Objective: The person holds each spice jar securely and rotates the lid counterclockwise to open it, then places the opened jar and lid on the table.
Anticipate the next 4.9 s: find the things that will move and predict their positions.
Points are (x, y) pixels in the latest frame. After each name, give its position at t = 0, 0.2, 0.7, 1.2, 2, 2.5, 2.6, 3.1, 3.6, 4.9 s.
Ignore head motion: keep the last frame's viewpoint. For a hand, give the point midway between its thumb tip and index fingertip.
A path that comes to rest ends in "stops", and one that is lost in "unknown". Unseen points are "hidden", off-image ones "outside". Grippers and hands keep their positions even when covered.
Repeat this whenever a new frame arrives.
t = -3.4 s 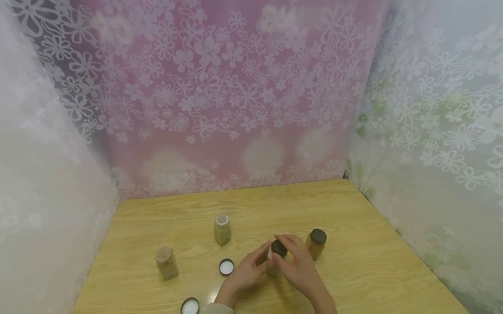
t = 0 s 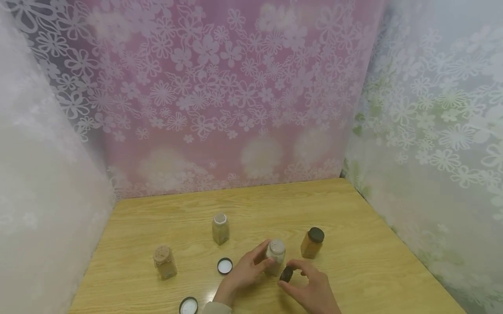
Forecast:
black jar lid with white liner: (286, 275) (285, 277) (284, 282) (284, 287) (286, 294) stops
right hand: (288, 272) (287, 275) (285, 281) (285, 285) (290, 295) (289, 300) (289, 298) (309, 274) (334, 238) (323, 237)

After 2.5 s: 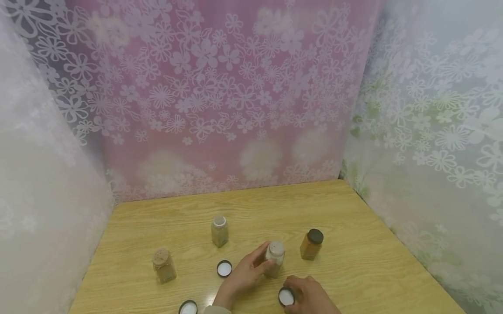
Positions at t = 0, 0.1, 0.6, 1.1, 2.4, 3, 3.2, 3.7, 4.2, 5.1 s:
left hand: (276, 248) (277, 249) (260, 233) (314, 236) (313, 237) (315, 238) (315, 237) (317, 240) stops
right hand: (289, 301) (289, 299) (308, 276) (333, 239) (321, 238) (322, 236) (323, 236) (319, 237) (322, 237) (329, 238)

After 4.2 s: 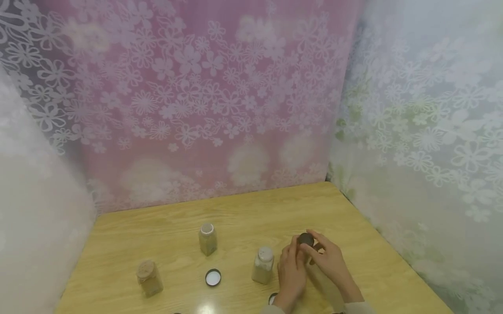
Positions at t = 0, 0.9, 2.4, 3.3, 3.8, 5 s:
right hand: (309, 239) (316, 240) (318, 238) stops

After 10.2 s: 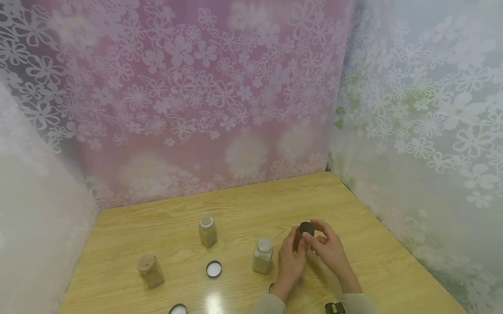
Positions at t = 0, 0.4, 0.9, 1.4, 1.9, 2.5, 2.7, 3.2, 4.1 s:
black jar lid with white liner: (307, 229) (307, 229) (307, 229) (309, 227) (314, 231) (322, 246) (322, 251) (321, 261) (321, 268)
right hand: (313, 227) (314, 228) (307, 227) (310, 225) (315, 229) (323, 243) (324, 248) (325, 261) (325, 268)

